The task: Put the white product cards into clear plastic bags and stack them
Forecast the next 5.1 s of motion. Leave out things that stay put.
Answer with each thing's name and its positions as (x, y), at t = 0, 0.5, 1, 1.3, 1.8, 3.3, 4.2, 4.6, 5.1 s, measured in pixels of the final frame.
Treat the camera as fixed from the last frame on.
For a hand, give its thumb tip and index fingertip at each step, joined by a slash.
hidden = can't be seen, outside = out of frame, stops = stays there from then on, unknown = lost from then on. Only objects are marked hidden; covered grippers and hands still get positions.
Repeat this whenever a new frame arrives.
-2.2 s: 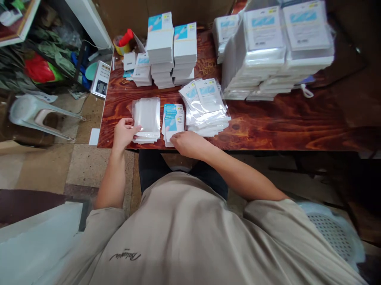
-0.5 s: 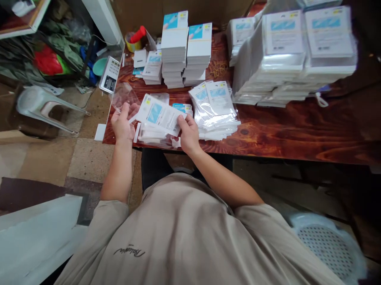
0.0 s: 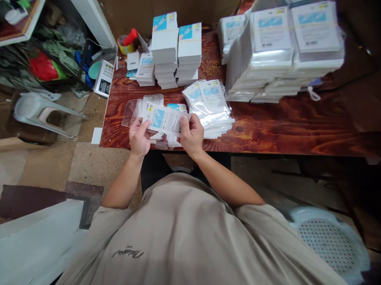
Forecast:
white product card: (166, 120) (149, 113) (163, 106) (204, 89) (212, 96) (212, 96) (212, 96) (212, 96) hidden
clear plastic bag: (142, 116) (147, 112) (162, 106) (204, 89) (212, 96) (212, 96) (212, 96) (212, 96) hidden
white product card: hidden hidden hidden (178, 127) (178, 127) (152, 112) (161, 112) (153, 108) (214, 95)
clear plastic bag: hidden hidden hidden (152, 114) (152, 114) (108, 106) (130, 102) (152, 107) (214, 95)
left hand: (148, 119)/(147, 119) (156, 117)/(156, 115) (174, 114)/(173, 114) (154, 113)/(149, 113) (152, 131)/(150, 123) (103, 104)/(108, 107) (143, 109)/(143, 109) (163, 121)/(161, 119) (150, 120)/(137, 114)
right hand: (181, 117)/(182, 129) (168, 120)/(175, 127) (177, 125)/(179, 111) (208, 105)/(213, 98) (191, 123)/(193, 114) (160, 113)/(157, 110) unknown

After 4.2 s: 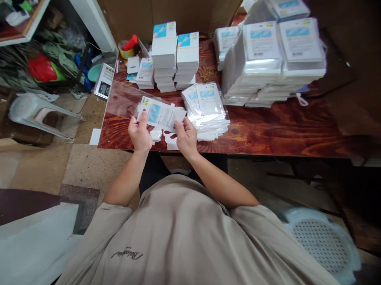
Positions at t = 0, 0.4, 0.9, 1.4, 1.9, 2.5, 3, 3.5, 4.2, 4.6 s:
white product card: (161, 114) (154, 110) (211, 99) (210, 101) (210, 101) (210, 101) (210, 101) (210, 101) hidden hidden
clear plastic bag: (131, 104) (153, 109) (211, 99) (210, 101) (210, 101) (210, 101) (210, 101) (210, 101) hidden hidden
white product card: hidden hidden (176, 129) (176, 127) (166, 132) (163, 121) (156, 111) (148, 112) (210, 101) (209, 101)
clear plastic bag: hidden hidden (149, 118) (149, 118) (140, 105) (149, 111) (147, 101) (148, 111) (210, 101) (209, 101)
clear plastic bag: hidden hidden hidden hidden hidden hidden hidden hidden (150, 118) (140, 109)
left hand: (144, 111)/(144, 111) (163, 123)/(161, 121) (149, 122)/(137, 116) (139, 120)/(136, 124) (138, 107)/(139, 114) (148, 116)/(145, 117) (158, 117)/(155, 115) (152, 114)/(152, 114) (145, 124)/(138, 123) (137, 122)/(136, 126)

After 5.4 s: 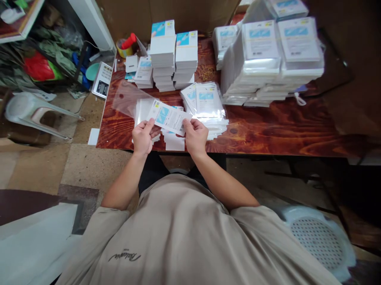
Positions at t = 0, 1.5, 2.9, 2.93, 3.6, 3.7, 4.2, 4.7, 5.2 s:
white product card: (168, 118) (202, 101) (201, 100) (201, 100) hidden hidden hidden hidden hidden
clear plastic bag: (133, 103) (202, 101) (201, 100) (201, 100) hidden hidden hidden hidden hidden
white product card: hidden (174, 128) (149, 119) (148, 117) (204, 100) stops
clear plastic bag: hidden (147, 118) (132, 106) (137, 109) (204, 100) stops
clear plastic bag: hidden hidden hidden hidden (149, 116) (149, 116) (147, 117) (128, 102) (128, 101)
left hand: (154, 117)/(153, 122) (143, 121)/(134, 119) (147, 117)/(146, 115) (150, 118)/(148, 116) (163, 129)/(161, 129) (156, 122)/(150, 120) (142, 122)/(136, 118) (135, 109)/(135, 110) (143, 107)/(142, 110)
right hand: (184, 117)/(184, 125) (206, 109)/(214, 102) (163, 132)/(169, 132) (163, 131)/(170, 130) (208, 105)/(220, 97) (200, 113)/(209, 103) (171, 146)/(173, 141) (178, 142)/(176, 143) (182, 116)/(183, 122)

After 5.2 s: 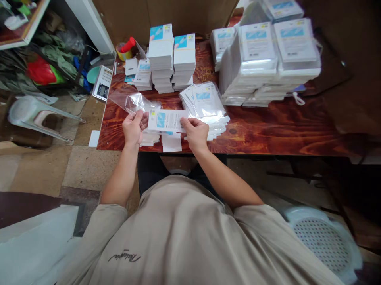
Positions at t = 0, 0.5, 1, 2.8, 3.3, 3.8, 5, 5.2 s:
white product card: (168, 120) (158, 118) (147, 116) (211, 104) stops
clear plastic bag: (128, 104) (123, 102) (139, 110) (211, 104) stops
white product card: hidden hidden hidden (169, 128) (176, 118) (168, 126) (166, 119) (158, 120)
clear plastic bag: hidden hidden hidden (133, 117) (122, 105) (126, 103) (127, 112) (131, 113)
left hand: (142, 109)/(142, 112) (143, 114)/(143, 115) (151, 122)/(151, 121) (138, 127)/(133, 125) (127, 113)/(128, 116) (138, 112)/(138, 115) (143, 113)/(141, 118) (144, 115)/(140, 118)
right hand: (181, 117)/(182, 123) (173, 119)/(172, 124) (156, 129)/(162, 127) (173, 144)/(173, 145) (191, 125)/(188, 126) (179, 126)/(181, 133) (177, 122)/(178, 129) (173, 127)/(173, 135)

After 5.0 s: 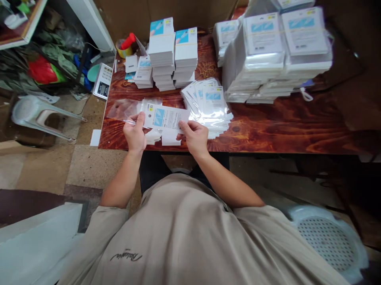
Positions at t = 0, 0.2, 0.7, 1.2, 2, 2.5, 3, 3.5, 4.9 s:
white product card: (167, 118) (159, 119) (154, 119) (204, 98) (202, 101) (202, 101) (202, 101) (202, 101) hidden
clear plastic bag: (127, 111) (131, 111) (152, 118) (204, 98) (202, 101) (202, 101) (202, 101) (202, 101) hidden
white product card: hidden hidden hidden (171, 127) (171, 127) (163, 124) (144, 115) (153, 97) (206, 99)
clear plastic bag: hidden hidden hidden (148, 118) (129, 104) (127, 109) (135, 109) (153, 99) (206, 99)
left hand: (143, 112)/(142, 117) (144, 114)/(140, 117) (168, 129)/(167, 126) (146, 123)/(129, 115) (133, 112)/(133, 113) (138, 110)/(136, 115) (147, 117)/(144, 117) (161, 140)/(160, 125) (137, 114)/(135, 118)
right hand: (178, 121)/(179, 127) (174, 125)/(174, 134) (167, 126)/(171, 113) (190, 116)/(192, 110) (177, 138)/(175, 140) (174, 121)/(173, 127) (156, 129)/(163, 135) (161, 104)/(164, 110) (173, 150)/(174, 149)

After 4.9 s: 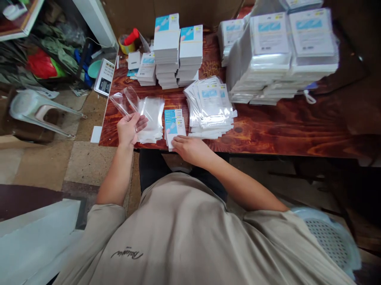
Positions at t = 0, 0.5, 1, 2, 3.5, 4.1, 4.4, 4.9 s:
white product card: (175, 127) (177, 125) (168, 119) (203, 92) (216, 97) (216, 97) (216, 97) hidden
clear plastic bag: (128, 105) (122, 104) (131, 98) (203, 93) (216, 97) (216, 97) (216, 97) hidden
white product card: hidden hidden hidden (176, 130) (173, 123) (160, 112) (155, 106) (211, 97)
clear plastic bag: hidden hidden hidden (150, 117) (143, 96) (146, 102) (155, 105) (211, 97)
left hand: (139, 111)/(138, 115) (134, 106)/(134, 109) (147, 109)/(146, 112) (153, 115)/(145, 114) (146, 106)/(146, 110) (161, 118)/(158, 116) (169, 125)/(166, 124) (148, 118)/(135, 111)
right hand: (175, 149)/(176, 148) (188, 129)/(187, 129) (188, 118)/(190, 125) (210, 102)/(215, 97) (187, 115)/(192, 123) (177, 125)/(182, 130) (173, 121)/(182, 117) (214, 103)/(218, 97)

